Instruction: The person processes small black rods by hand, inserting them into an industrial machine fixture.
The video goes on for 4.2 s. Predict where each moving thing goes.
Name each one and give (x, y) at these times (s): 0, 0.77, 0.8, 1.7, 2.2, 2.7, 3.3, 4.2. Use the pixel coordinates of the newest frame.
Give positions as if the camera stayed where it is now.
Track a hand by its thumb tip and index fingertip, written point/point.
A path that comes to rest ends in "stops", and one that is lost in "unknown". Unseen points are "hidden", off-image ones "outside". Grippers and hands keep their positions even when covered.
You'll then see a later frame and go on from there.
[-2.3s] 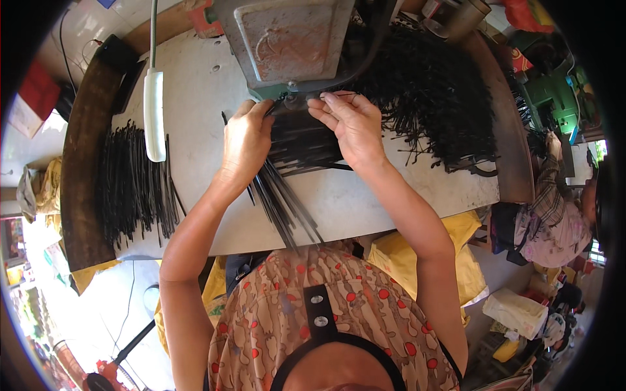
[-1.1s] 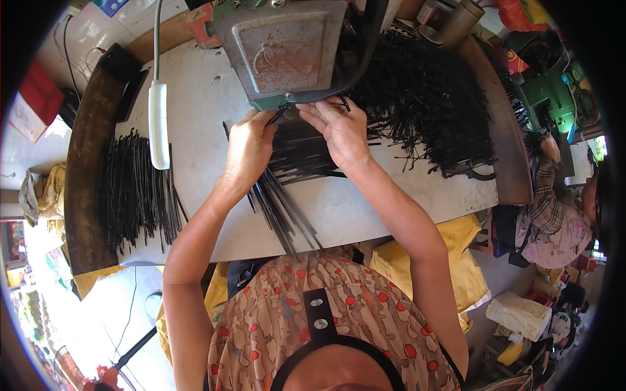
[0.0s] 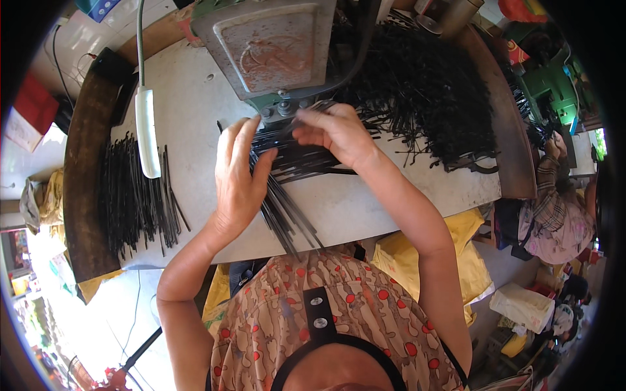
black channel rod: (284, 132) (247, 107) (247, 107) (247, 110) (258, 106) (279, 169) (265, 154) (263, 155)
black hinged rod: (318, 107) (317, 96) (317, 96) (317, 96) (301, 100) (298, 172) (275, 163) (272, 172)
left hand: (274, 150)/(267, 133) (262, 97)/(270, 106) (262, 97)/(270, 106) (263, 100)/(273, 107) (258, 104)/(268, 111) (272, 119)/(277, 119) (278, 132)/(278, 116) (274, 133)/(278, 103)
right hand: (302, 112)/(297, 114) (323, 91)/(314, 91) (323, 91)/(315, 92) (324, 92)/(318, 96) (389, 121)/(386, 119) (440, 137)/(440, 130) (349, 119)/(343, 106) (294, 106)/(292, 115)

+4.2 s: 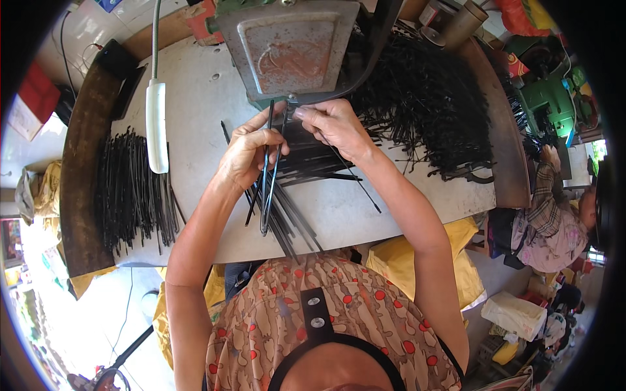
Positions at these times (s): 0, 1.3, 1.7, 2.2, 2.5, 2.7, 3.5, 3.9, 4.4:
black channel rod: (267, 156) (271, 155) (268, 157) (233, 162) hidden hidden hidden hidden hidden
black hinged rod: (275, 174) (282, 170) (278, 172) (229, 186) hidden hidden hidden hidden hidden
thin black wire rod: (350, 171) (303, 175) (285, 176) (234, 181) hidden hidden hidden hidden hidden
left hand: (279, 136)/(283, 107) (289, 125)/(277, 120) (285, 123)/(272, 117) (251, 135)/(243, 126) (184, 158)/(179, 141) (292, 183)/(300, 173) (311, 159)/(314, 153) (284, 139)/(285, 131) (270, 129)/(268, 119)
right hand: (300, 110)/(297, 119) (294, 117)/(291, 129) (293, 118)/(293, 132) (374, 116)/(370, 121) (411, 138)/(409, 134) (415, 153)/(407, 146) (394, 125)/(391, 119) (385, 105)/(390, 104) (319, 127)/(315, 117)

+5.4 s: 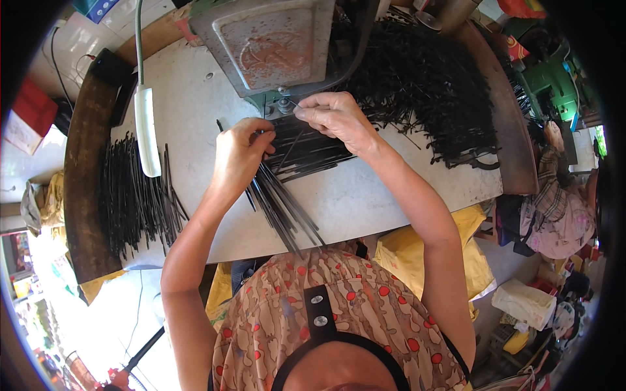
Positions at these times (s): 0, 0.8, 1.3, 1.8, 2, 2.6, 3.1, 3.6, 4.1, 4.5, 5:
black channel rod: (256, 137) (265, 116) (267, 113) (243, 160) (234, 172) hidden hidden hidden hidden hidden hidden
black hinged rod: (298, 137) (296, 139) (297, 137) (302, 131) (306, 128) (330, 93) (325, 93) (326, 93) (305, 122) (309, 95) (312, 94)
black channel rod: hidden hidden hidden hidden hidden (267, 110) (269, 111) (245, 135) (289, 163) (266, 106) (247, 107)
left hand: (266, 131)/(271, 122) (266, 119)/(271, 108) (265, 118)/(269, 106) (238, 121)/(233, 124) (215, 126)/(209, 131) (270, 117)/(270, 107) (272, 115)/(271, 107) (262, 124)/(266, 110) (300, 161)/(300, 167) (284, 130)/(290, 134) (257, 97)/(266, 105)
right hand: (300, 112)/(299, 114) (301, 110)/(299, 111) (298, 109)/(295, 111) (297, 108)/(295, 119) (303, 103)/(301, 113) (325, 91)/(318, 92) (318, 89)/(310, 88) (322, 94)/(318, 93) (296, 127)/(299, 132) (330, 87)/(322, 87) (320, 84)/(309, 85)

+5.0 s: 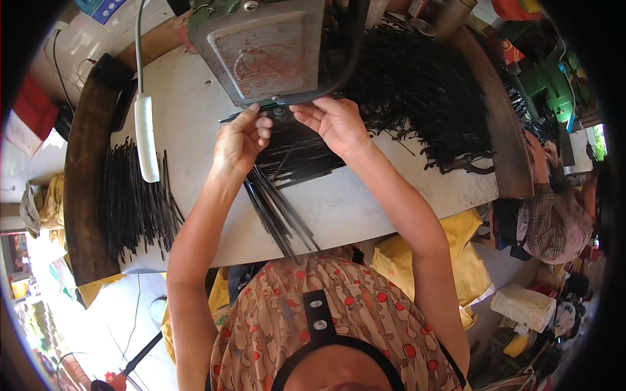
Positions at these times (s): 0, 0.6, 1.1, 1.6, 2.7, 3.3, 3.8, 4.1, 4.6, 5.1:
black hinged rod: (308, 102) (306, 103) (302, 110) (273, 170) (225, 176) (218, 182) (261, 181) (267, 181) (269, 178) (271, 175)
black channel rod: (245, 114) (249, 122) (249, 119) (258, 153) (225, 146) (218, 154) (251, 165) (258, 166) (260, 163) (262, 161)
left hand: (254, 105)/(263, 112) (254, 110)/(264, 117) (247, 111)/(256, 116) (259, 122)/(263, 122) (234, 119)/(238, 119) (227, 128)/(232, 125) (268, 140)/(266, 130) (272, 137)/(272, 123) (275, 134)/(274, 120) (275, 135)/(272, 125)
right hand: (316, 92)/(305, 93) (315, 96)/(309, 99) (357, 132)/(355, 127) (422, 124)/(419, 114) (321, 115)/(332, 114) (293, 122)/(292, 118) (291, 118)/(292, 125) (290, 116)/(291, 125) (288, 111)/(285, 120) (289, 113)/(290, 124)

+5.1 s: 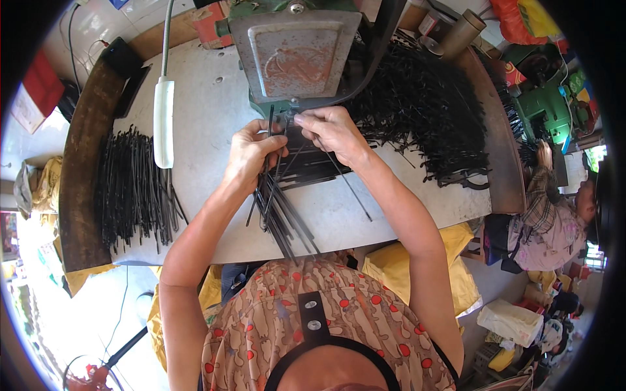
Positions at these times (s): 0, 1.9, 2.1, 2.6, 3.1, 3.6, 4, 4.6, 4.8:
black hinged rod: (276, 176) (281, 165) (277, 162) hidden hidden hidden hidden hidden hidden
thin black wire rod: (343, 176) (290, 171) (284, 171) hidden hidden hidden hidden hidden hidden
black channel rod: hidden hidden hidden hidden hidden (272, 138) (263, 130) (266, 126) (272, 122)
left hand: (284, 138)/(281, 128) (288, 127)/(277, 123) (284, 126)/(273, 122) (189, 159)/(181, 145) (296, 158)/(291, 153) (284, 147)/(279, 146) (263, 135)/(262, 129) (263, 131)/(264, 130) (268, 127)/(269, 122)
right hand: (299, 117)/(299, 128) (317, 119)/(316, 128) (355, 115)/(351, 120) (373, 135)/(372, 127) (374, 141)/(372, 138) (356, 139)/(354, 136) (378, 146)/(369, 136) (320, 110)/(317, 112) (319, 106)/(314, 105)

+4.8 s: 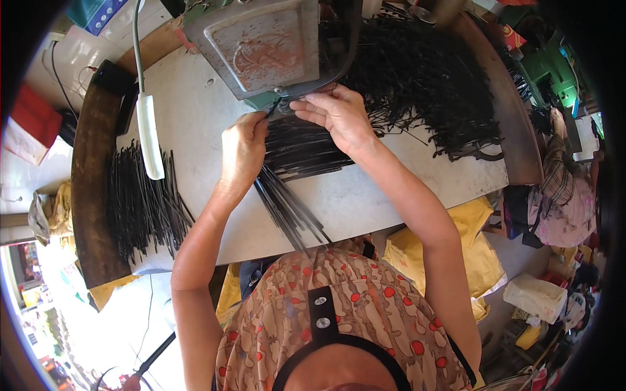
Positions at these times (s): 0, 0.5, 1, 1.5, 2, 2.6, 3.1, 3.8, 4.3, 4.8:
black channel rod: (266, 116) (270, 114) (270, 113) (278, 114) (305, 147) (286, 190) hidden hidden hidden hidden
black hinged rod: (321, 95) (323, 94) (323, 93) (313, 97) (343, 132) (344, 142) (325, 126) (316, 125) (315, 127) (293, 130)
black channel rod: hidden hidden hidden hidden hidden hidden (263, 121) (265, 119) (241, 154) (264, 175)
left hand: (262, 122)/(263, 116) (268, 118)/(270, 113) (268, 118)/(270, 114) (280, 115)/(279, 117) (304, 138)/(310, 138) (237, 161)/(239, 172) (269, 121)/(268, 114) (269, 120)/(269, 111) (267, 121)/(268, 111) (270, 155)/(272, 165)
right hand: (311, 93)/(306, 93) (312, 93)/(308, 93) (312, 91)/(308, 92) (312, 97)/(308, 98) (330, 121)/(328, 120) (323, 120)/(330, 138) (302, 105)/(309, 121) (294, 104)/(301, 121) (293, 105)/(300, 122) (275, 116)/(283, 127)

